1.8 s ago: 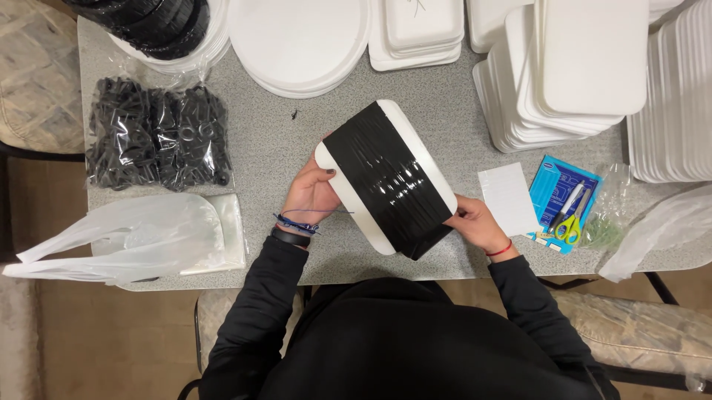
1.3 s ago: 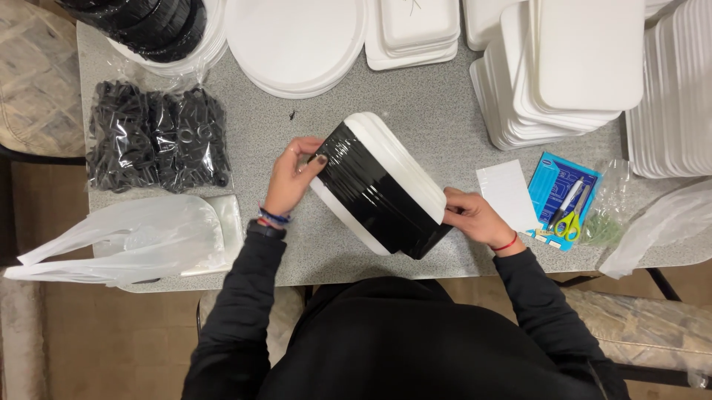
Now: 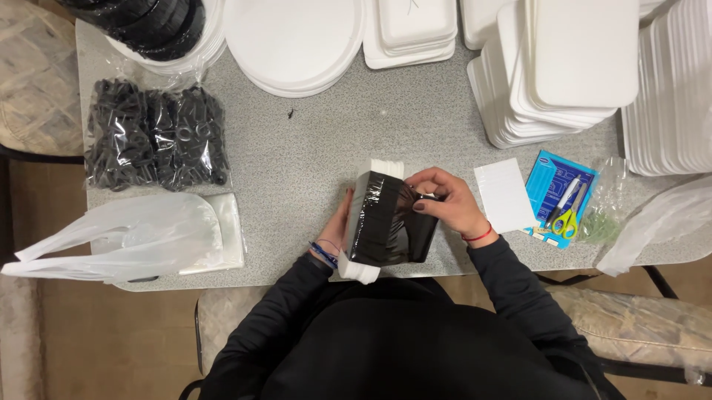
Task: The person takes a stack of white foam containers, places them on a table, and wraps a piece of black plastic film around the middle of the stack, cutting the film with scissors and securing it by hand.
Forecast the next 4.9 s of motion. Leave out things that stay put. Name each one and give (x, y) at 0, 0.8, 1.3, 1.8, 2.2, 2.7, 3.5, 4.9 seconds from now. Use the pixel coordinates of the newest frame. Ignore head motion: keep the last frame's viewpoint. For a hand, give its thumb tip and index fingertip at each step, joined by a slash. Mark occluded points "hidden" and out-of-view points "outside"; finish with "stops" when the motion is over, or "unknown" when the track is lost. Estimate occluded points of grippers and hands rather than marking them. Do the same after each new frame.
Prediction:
stack of white foam trays: (373, 220) (383, 220) (362, 189) (345, 183) (330, 177) (345, 195) (345, 193) (344, 182)
roll of black plastic film: (422, 230) (422, 228) (411, 211) (417, 223) (466, 219) (445, 207) (432, 196) (437, 185)
left hand: (349, 190)/(374, 195) (358, 180)/(352, 179) (361, 195)/(334, 167) (328, 171)/(312, 149) (298, 159)/(299, 143) (292, 178)/(302, 165) (300, 181)/(300, 170) (376, 199)/(388, 177)
right hand: (417, 208)/(409, 183) (401, 200)/(388, 169) (391, 189)/(386, 150) (416, 224)/(397, 167) (455, 209)/(435, 170) (430, 193)/(419, 178) (403, 185)/(418, 164) (414, 165)/(431, 155)

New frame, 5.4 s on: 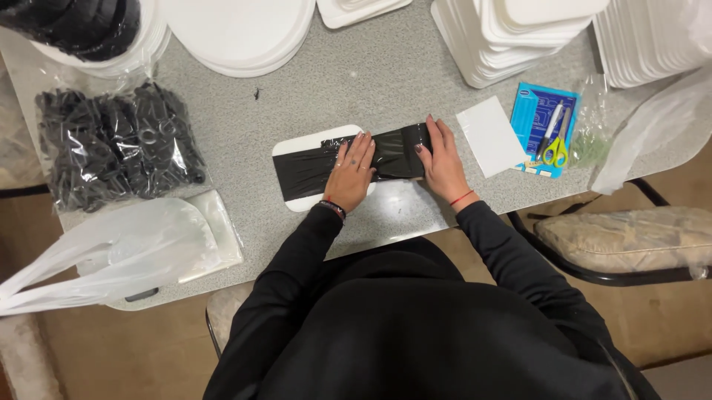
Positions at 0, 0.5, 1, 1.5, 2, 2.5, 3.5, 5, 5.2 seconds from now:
roll of black plastic film: (417, 151) (419, 148) (420, 150) (433, 154) (433, 158) (427, 153) (419, 149) stops
yellow-green handled scissors: (558, 144) (558, 144) (558, 144) (558, 144) (566, 145) (570, 155) (406, 220) (402, 206) (401, 206)
left hand: (373, 170)/(373, 142) (380, 170)/(373, 136) (362, 149)/(384, 133) (391, 146)/(429, 147) (380, 145)/(431, 145) (356, 165)/(428, 143) (351, 156)/(426, 137) (355, 159)/(424, 137) (357, 158)/(425, 137)
right hand: (420, 147)/(430, 116) (428, 149)/(437, 118) (430, 151)/(439, 123) (440, 158)/(450, 128) (561, 161)/(570, 167) (574, 173)/(577, 175) (400, 223)/(408, 240) (394, 206)/(404, 228) (393, 208)/(404, 231)

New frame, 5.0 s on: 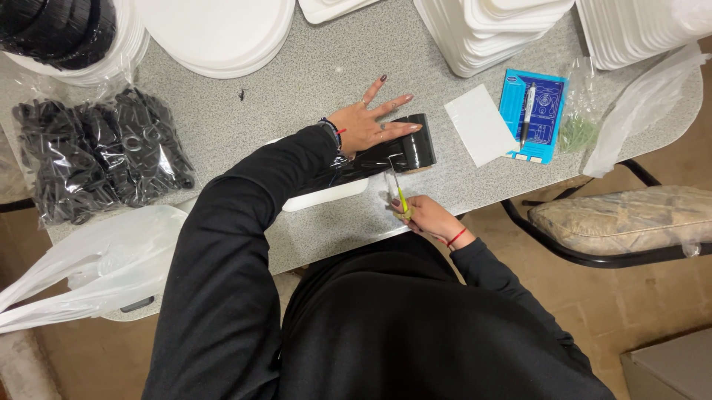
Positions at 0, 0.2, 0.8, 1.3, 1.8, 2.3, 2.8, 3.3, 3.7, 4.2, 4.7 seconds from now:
roll of black plastic film: (414, 142) (414, 143) (414, 141) (414, 142) (414, 143) (415, 143) (416, 144) (417, 145) (419, 146) (423, 150) (427, 151)
yellow-green handled scissors: (402, 201) (401, 201) (403, 202) (398, 196) (398, 187) (402, 192) (401, 197) (402, 195) (400, 189) (402, 184) (404, 179)
right hand: (393, 201)/(405, 222) (393, 204)/(406, 226) (397, 206)/(407, 227) (389, 197)/(402, 220) (390, 190)/(405, 213) (395, 196)/(408, 218) (394, 203)/(406, 223) (396, 200)/(403, 219) (391, 194)/(404, 215) (393, 186)/(405, 208) (392, 179)/(405, 201)

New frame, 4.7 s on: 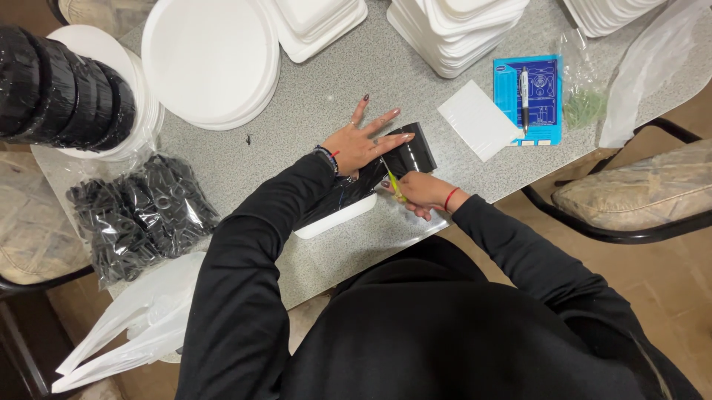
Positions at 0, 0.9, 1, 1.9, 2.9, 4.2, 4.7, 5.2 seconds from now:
stack of white foam trays: (332, 200) (332, 200) (332, 200) (332, 200) (327, 201) (332, 200) (333, 201) (355, 220)
roll of black plastic film: (413, 151) (412, 154) (411, 154) (405, 149) (434, 118) (447, 120) stops
yellow-green handled scissors: (393, 181) (419, 198) (450, 187) (469, 149) stops
left hand: (350, 179)/(411, 139) (352, 180)/(415, 140) (351, 180)/(415, 138) (349, 179)/(409, 138) (350, 182)/(384, 117) (355, 178)/(367, 111) (354, 179)/(361, 144) (361, 189)/(359, 160)
right hand: (385, 184)/(404, 203) (418, 203)/(427, 209) (457, 193)/(463, 190) (396, 174)/(429, 129) (418, 132)/(434, 87) (364, 144)/(373, 154) (370, 145)/(378, 155) (362, 149)/(367, 150)

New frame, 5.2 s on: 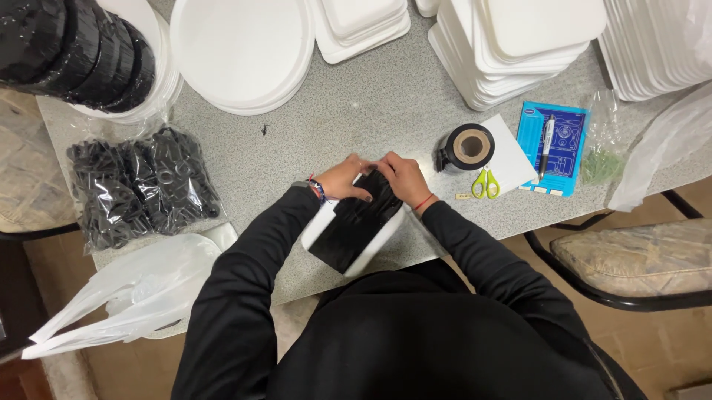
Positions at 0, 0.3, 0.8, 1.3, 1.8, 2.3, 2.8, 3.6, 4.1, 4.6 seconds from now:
stack of white foam trays: (354, 224) (361, 222) (372, 220) (372, 225) (368, 224) (356, 215) (373, 231) (352, 188) (370, 194) (350, 155)
left hand: (368, 200)/(371, 170) (371, 199)/(371, 174) (376, 198)/(357, 134) (372, 201)/(339, 136) (363, 200)/(332, 145) (332, 174)/(330, 156) (342, 183)/(349, 171) (319, 201)/(316, 170) (338, 212)/(331, 177) (301, 208)/(292, 178)
right hand: (378, 163)/(382, 164) (373, 154)/(379, 155) (366, 150)/(373, 158) (360, 165)/(363, 176) (360, 173)/(353, 192) (388, 122)/(379, 129) (374, 163)/(377, 172) (348, 276)/(314, 211) (334, 158)/(324, 94) (399, 100)/(400, 102)

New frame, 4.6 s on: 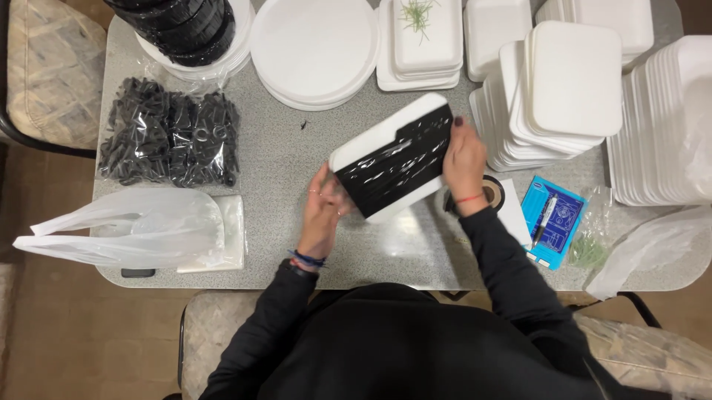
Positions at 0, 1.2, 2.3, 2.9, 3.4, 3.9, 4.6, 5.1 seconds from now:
stack of white foam trays: (394, 158) (339, 173) (367, 191) stops
roll of black plastic film: (481, 196) (477, 196) (438, 194) (438, 203) (441, 202) (446, 213) (439, 220) (431, 225)
left hand: (335, 189)/(330, 163) (299, 180)/(305, 169) (417, 206)/(406, 171) (415, 197)/(409, 194) (356, 179)/(357, 185) (372, 179)/(416, 190) (419, 231)/(393, 168) (395, 199)/(405, 199)
right hand: (453, 125)/(449, 128) (489, 184)/(511, 162) (442, 219)/(457, 175) (431, 233)/(457, 179) (426, 231)/(456, 172) (454, 235)/(442, 225) (471, 219)/(441, 196) (451, 222)/(429, 198)

